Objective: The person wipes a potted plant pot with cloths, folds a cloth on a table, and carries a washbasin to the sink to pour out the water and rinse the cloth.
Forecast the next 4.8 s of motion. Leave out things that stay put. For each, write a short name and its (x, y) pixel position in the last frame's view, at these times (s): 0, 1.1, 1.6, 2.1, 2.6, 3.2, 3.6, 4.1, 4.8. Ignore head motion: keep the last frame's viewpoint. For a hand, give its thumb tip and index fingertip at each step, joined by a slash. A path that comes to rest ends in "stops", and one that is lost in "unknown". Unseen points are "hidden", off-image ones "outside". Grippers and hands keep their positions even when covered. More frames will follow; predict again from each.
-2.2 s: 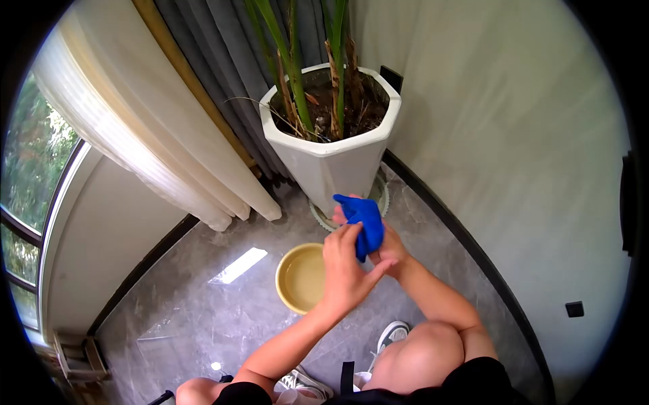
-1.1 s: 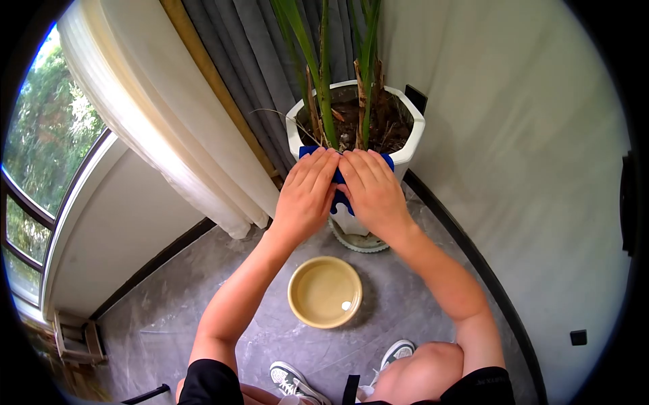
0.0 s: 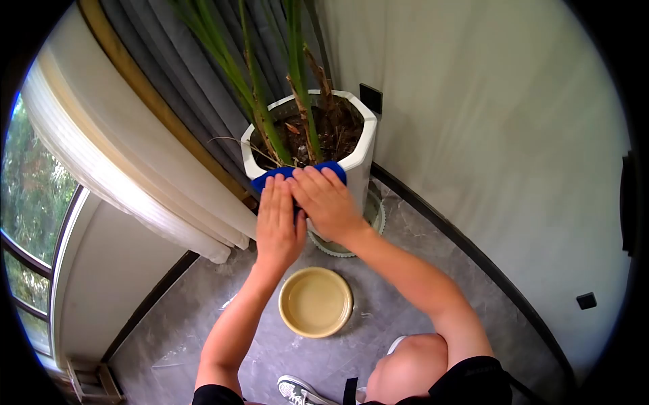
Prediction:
blue cloth: (298, 182) (382, 207) (397, 212) (372, 153) (363, 111) (365, 152) (366, 110) (364, 155) (327, 193)
left hand: (297, 213)/(285, 180) (419, 251)/(434, 230) (405, 253)/(399, 226) (356, 195)/(354, 159) (359, 194)/(355, 157) (359, 198)/(354, 159) (361, 201)/(355, 159) (349, 199)/(344, 159) (272, 239)/(266, 210)
right hand: (307, 203)/(294, 179) (405, 199)/(387, 190) (421, 203)/(397, 193) (369, 158)/(381, 134) (350, 87)/(342, 88) (370, 129)/(378, 117) (355, 93)/(345, 104) (355, 172)/(367, 140) (307, 207)/(295, 194)

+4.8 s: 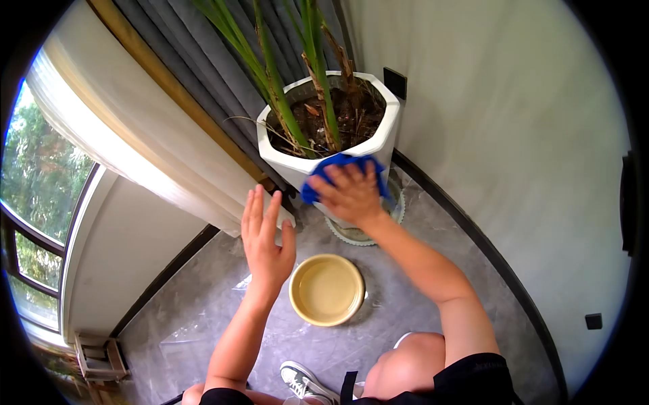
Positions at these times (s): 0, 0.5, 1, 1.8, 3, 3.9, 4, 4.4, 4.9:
blue cloth: (344, 177) (383, 162) (379, 190) (393, 148) (398, 142) (378, 176) (374, 187) (372, 174) (375, 196)
left hand: (283, 222)/(277, 192) (335, 195)/(334, 159) (348, 186)/(348, 149) (371, 174)/(367, 139) (377, 174)/(369, 139) (383, 172)/(370, 140) stops
right hand: (322, 191)/(310, 177) (376, 169)/(396, 140) (372, 197)/(391, 174) (383, 169)/(398, 132) (401, 137)/(400, 120) (350, 201)/(359, 178) (351, 210)/(354, 191) (346, 201)/(351, 178) (353, 219)/(359, 205)

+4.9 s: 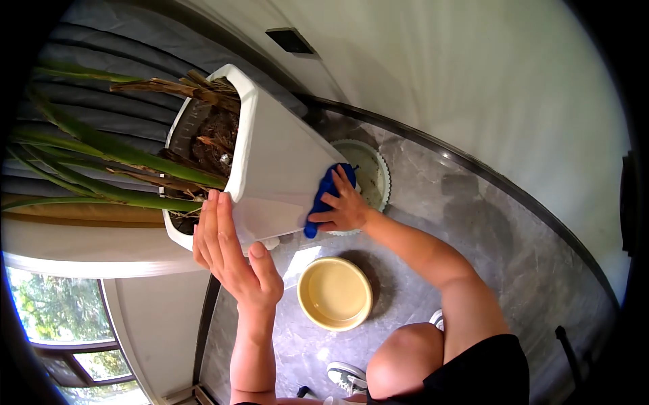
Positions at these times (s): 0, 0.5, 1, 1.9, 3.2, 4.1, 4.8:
blue cloth: (328, 196) (348, 197) (280, 194) (288, 226) (306, 231) (234, 250) (252, 235)
right hand: (315, 231)/(306, 223) (339, 222)/(334, 209) (266, 238)/(253, 213) (282, 245)/(258, 242) (319, 235)/(310, 219) (237, 253)/(214, 249) (264, 246)/(240, 238)

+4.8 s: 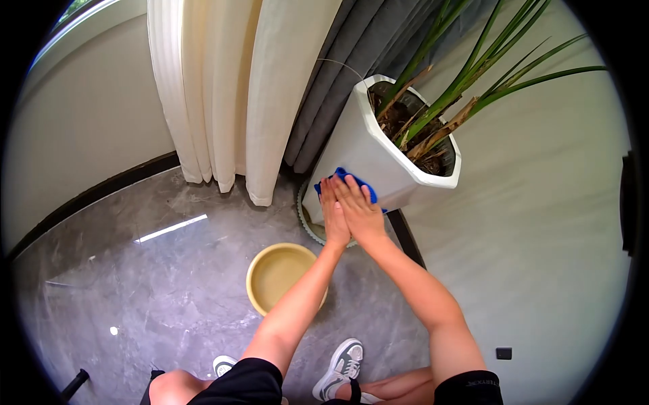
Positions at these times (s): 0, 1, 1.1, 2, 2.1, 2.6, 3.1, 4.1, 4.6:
blue cloth: (347, 188) (352, 166) (349, 164) (308, 193) (306, 195) (331, 177) (334, 178) (368, 181) (393, 251)
left hand: (340, 203)/(329, 179) (381, 177)/(355, 143) (388, 163)/(362, 128) (302, 185)/(307, 180) (302, 187)/(306, 182) (334, 176)/(324, 162) (340, 177)/(333, 157) (358, 186)/(348, 162) (402, 251)/(411, 228)
right hand: (344, 203)/(337, 180) (383, 173)/(383, 141) (389, 162)/(389, 128) (315, 202)/(303, 183) (314, 204)/(303, 185) (342, 183)/(333, 160) (351, 193)/(344, 165) (374, 195)/(365, 171) (405, 244)/(403, 227)

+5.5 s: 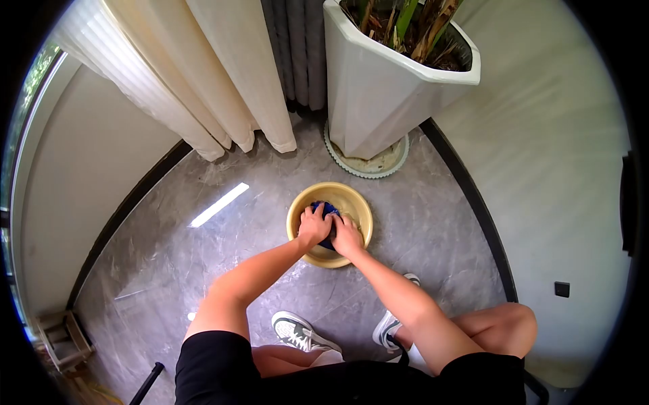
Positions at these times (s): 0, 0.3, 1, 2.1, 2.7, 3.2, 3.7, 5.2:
blue cloth: (326, 219) (325, 223) (334, 222) (327, 240) (324, 238) (333, 228) (333, 228) (332, 220)
left hand: (329, 215)/(321, 202) (324, 200)/(322, 198) (331, 200)/(334, 204) (327, 209)/(334, 214) (325, 214)/(333, 217) (334, 210)/(342, 212) (334, 213)/(331, 218) (327, 211)/(324, 210)
right hand: (332, 231)/(334, 215) (333, 209)/(329, 205) (346, 216)/(328, 213) (332, 211)/(321, 221) (329, 216)/(324, 224) (345, 209)/(339, 204) (337, 214)/(327, 213) (335, 213)/(336, 210)

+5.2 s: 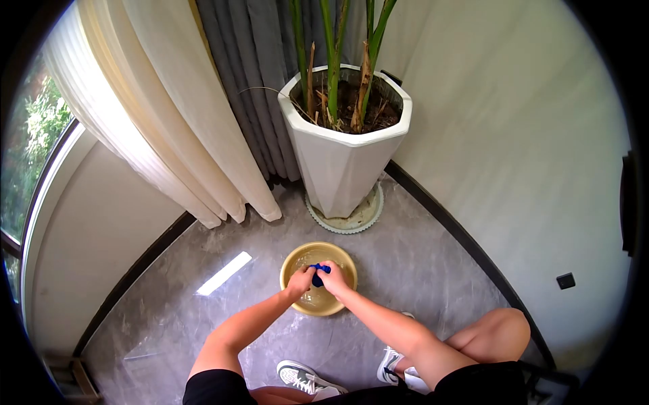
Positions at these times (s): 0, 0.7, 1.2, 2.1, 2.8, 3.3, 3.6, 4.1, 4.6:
blue cloth: (318, 274) (318, 275) (324, 279) (322, 283) (318, 276) (329, 268) (325, 267) (324, 288) (326, 284)
left hand: (313, 267)/(312, 267) (318, 272)/(308, 270) (317, 268)/(318, 274) (321, 276)/(317, 266) (317, 260)/(324, 263) (332, 259)/(325, 259) (324, 259)/(318, 253) (318, 266)/(322, 272) (320, 264)/(326, 265)
right hand: (320, 267)/(321, 265) (324, 277)/(325, 270) (324, 268)/(326, 265) (322, 271)/(320, 264) (315, 276)/(316, 269) (342, 250)/(322, 257) (333, 250)/(322, 259) (322, 264)/(314, 269) (323, 262)/(321, 271)

